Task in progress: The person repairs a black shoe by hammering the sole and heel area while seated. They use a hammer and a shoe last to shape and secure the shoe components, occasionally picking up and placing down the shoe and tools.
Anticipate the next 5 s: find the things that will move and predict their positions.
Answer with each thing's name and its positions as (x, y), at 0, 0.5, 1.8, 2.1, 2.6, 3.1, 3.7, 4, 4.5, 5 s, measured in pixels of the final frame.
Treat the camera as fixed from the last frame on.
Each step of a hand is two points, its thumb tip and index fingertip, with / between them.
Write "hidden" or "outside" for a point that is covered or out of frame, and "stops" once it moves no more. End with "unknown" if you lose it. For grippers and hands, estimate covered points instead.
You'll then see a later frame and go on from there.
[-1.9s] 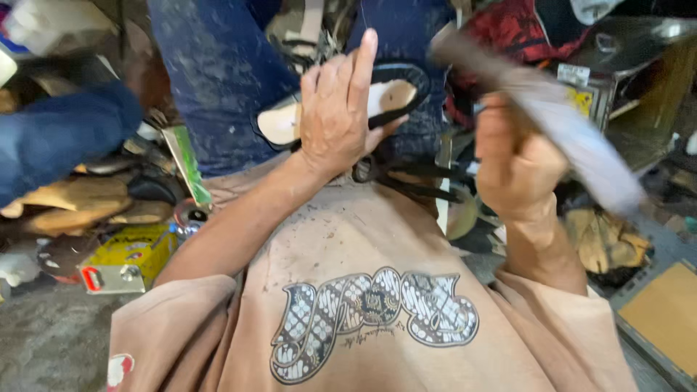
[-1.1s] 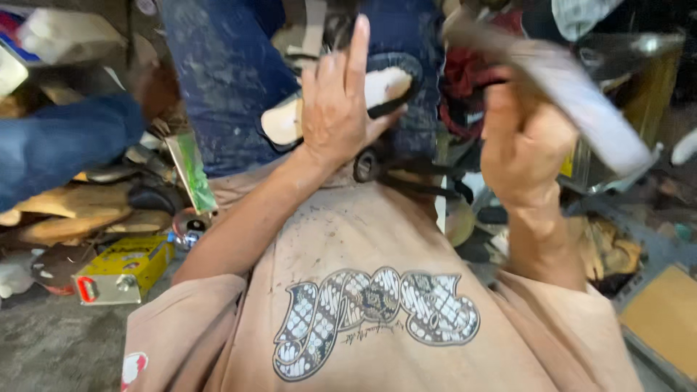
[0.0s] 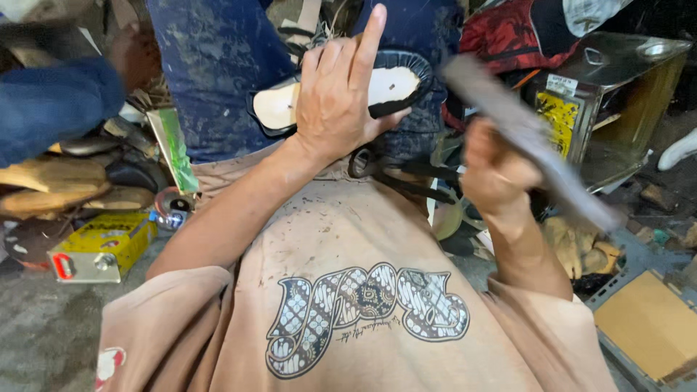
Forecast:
cobbler's hammer with wooden handle: (516, 131) (502, 110) (533, 140) (525, 112) (563, 94) (540, 109) (476, 99) (496, 80) (508, 82) (543, 74)
left hand: (412, 106)/(374, 17) (395, 102)/(384, 52) (424, 97)/(395, 62) (417, 96)/(391, 69) (429, 103)/(413, 66) (418, 92)/(397, 67) (401, 97)/(396, 76) (408, 96)/(399, 74) stops
right hand: (490, 142)/(468, 125) (480, 127)/(478, 109) (500, 151)/(485, 162) (481, 128)/(485, 101) (532, 105)/(514, 97) (496, 128)/(503, 105) (445, 108)/(456, 87) (462, 101)/(507, 139) (474, 100)/(501, 106) (504, 101)/(511, 82)

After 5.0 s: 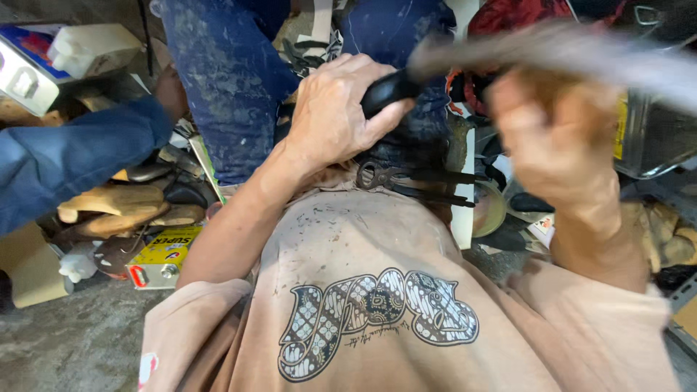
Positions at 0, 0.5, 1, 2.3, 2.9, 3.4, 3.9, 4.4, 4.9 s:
black shoe on wooden last: (351, 108) (352, 106) (357, 100) (343, 93) (345, 90) (347, 93) (342, 94) (339, 90) (311, 94)
cobbler's hammer with wooden handle: (550, 63) (501, 89) (563, 61) (427, 86) (445, 69) (443, 72) (435, 97) (455, 84) (511, 88)
left hand: (408, 105)/(397, 79) (408, 103)/(382, 89) (380, 65)/(370, 73) (353, 61)/(352, 72) (361, 56)/(366, 52) (358, 64)/(365, 56) (354, 59)/(362, 62) (357, 55)/(363, 63) (404, 91)/(369, 60)
right hand: (510, 96)/(513, 76) (450, 88)/(440, 64) (541, 68)/(538, 42) (396, 105)/(407, 91) (411, 89)/(402, 86) (408, 92)/(401, 89) (400, 108)/(408, 82) (415, 107)/(430, 106) (491, 106)/(490, 91)

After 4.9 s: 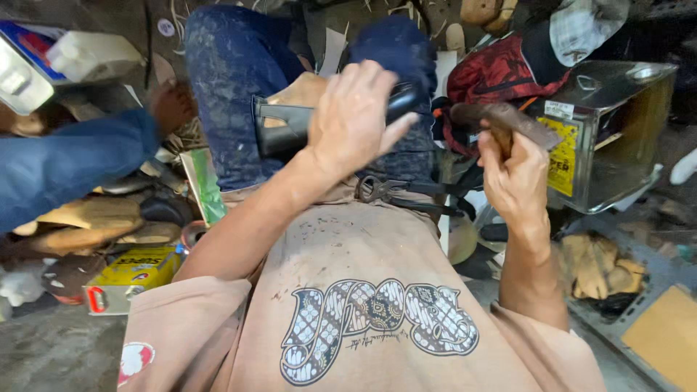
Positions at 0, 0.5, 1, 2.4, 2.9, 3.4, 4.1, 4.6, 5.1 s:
black shoe on wooden last: (335, 113) (351, 120) (353, 120) (358, 117) (353, 94) (358, 94) (371, 123) stops
cobbler's hammer with wooden handle: (501, 122) (484, 117) (494, 101) (532, 87) (534, 75) (532, 103) (564, 137) (499, 117) (473, 125)
left hand: (416, 118)/(389, 89) (419, 118)/(398, 100) (421, 123)/(402, 100) (418, 117)/(406, 99) (338, 382)/(330, 366) (367, 132)/(328, 105) (437, 125)/(422, 97) (436, 120)/(419, 100) (426, 120)/(418, 96)
right hand: (486, 135)/(483, 124) (461, 137)/(469, 119) (469, 111)/(485, 122) (494, 96)/(497, 111) (510, 76)/(509, 86) (509, 110)/(507, 106) (516, 155)/(511, 142) (456, 114)/(484, 100) (456, 120)/(464, 106)

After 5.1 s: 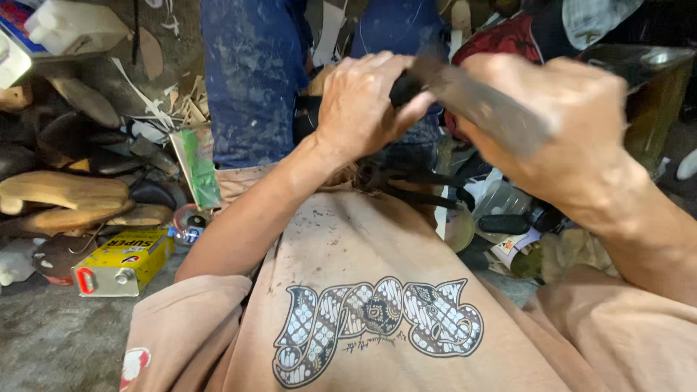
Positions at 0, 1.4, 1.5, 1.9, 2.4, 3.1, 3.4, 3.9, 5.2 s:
black shoe on wooden last: (362, 100) (376, 85) (374, 86) (362, 82) (360, 87) (371, 78) (350, 99) (347, 107) (395, 125)
cobbler's hammer with wooden handle: (477, 98) (579, 53) (532, 62) (531, 57) (448, 54) (503, 92) (514, 115) (528, 136) (572, 115)
left hand: (425, 93)/(418, 65) (428, 87)/(417, 63) (425, 88)/(416, 63) (393, 27)/(384, 43) (389, 40)/(380, 50) (408, 85)/(406, 42) (434, 117)/(409, 80) (428, 118)/(408, 81) (436, 142)/(435, 103)
right hand: (458, 92)/(468, 76) (534, 58)/(540, 61) (504, 69)/(513, 86) (504, 65)/(494, 69) (424, 65)/(429, 57) (482, 102)/(491, 96) (493, 134)/(490, 141) (482, 140)/(487, 110) (543, 122)/(531, 121)

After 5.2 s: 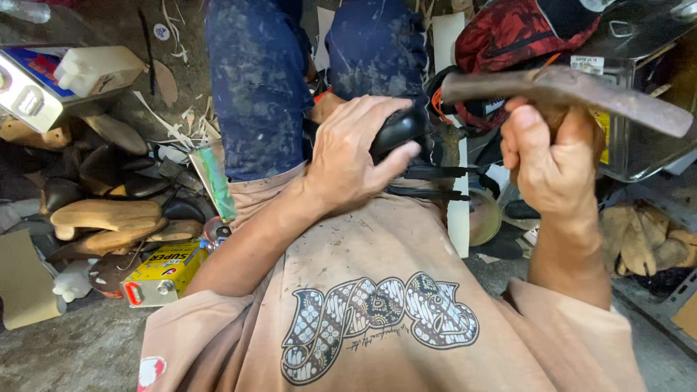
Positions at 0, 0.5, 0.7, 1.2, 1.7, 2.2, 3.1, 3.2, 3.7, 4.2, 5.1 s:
black shoe on wooden last: (381, 127) (369, 124) (367, 122) (367, 121) (369, 130) (367, 126) (359, 121) (358, 122) (314, 113) (317, 109) (311, 117)
cobbler's hammer with wooden handle: (558, 94) (500, 114) (497, 103) (502, 96) (511, 97) (445, 149) (510, 98) (477, 102) (397, 138) outside outside
left hand: (415, 142)/(409, 103) (407, 131)/(399, 104) (403, 127)/(395, 102) (399, 125)/(393, 100) (398, 137)/(397, 100) (398, 129)/(395, 104) (390, 126)/(386, 100) (390, 127)/(386, 100) (301, 85)/(301, 62) (303, 78)/(297, 61) (292, 192)/(266, 166)
right hand: (527, 106)/(517, 105) (463, 138)/(475, 105) (474, 118)/(483, 119) (474, 113)/(490, 115) (482, 100)/(478, 137) (446, 139)/(448, 128) (483, 102)/(485, 136) (468, 110)/(481, 136) (461, 83)/(444, 94) (308, 88)/(327, 62) outside

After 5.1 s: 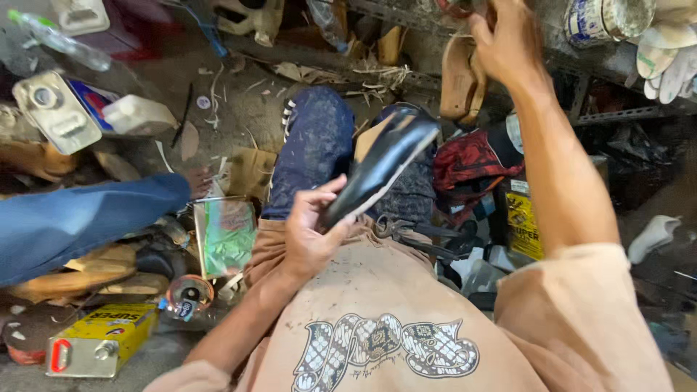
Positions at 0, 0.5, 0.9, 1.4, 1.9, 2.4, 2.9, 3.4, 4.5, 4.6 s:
black shoe on wooden last: (379, 166) (368, 178) (368, 180) (368, 185) (371, 187) (369, 185) stops
cobbler's hammer with wooden handle: (490, 9) (511, 55) (533, 105) stops
left hand: (350, 218)/(335, 195) (367, 171)/(345, 149) (357, 162)/(352, 148) (349, 168)/(351, 154) (372, 131)/(378, 116) (370, 120)/(370, 122) (354, 144)/(356, 116) (363, 143)/(361, 118) stops

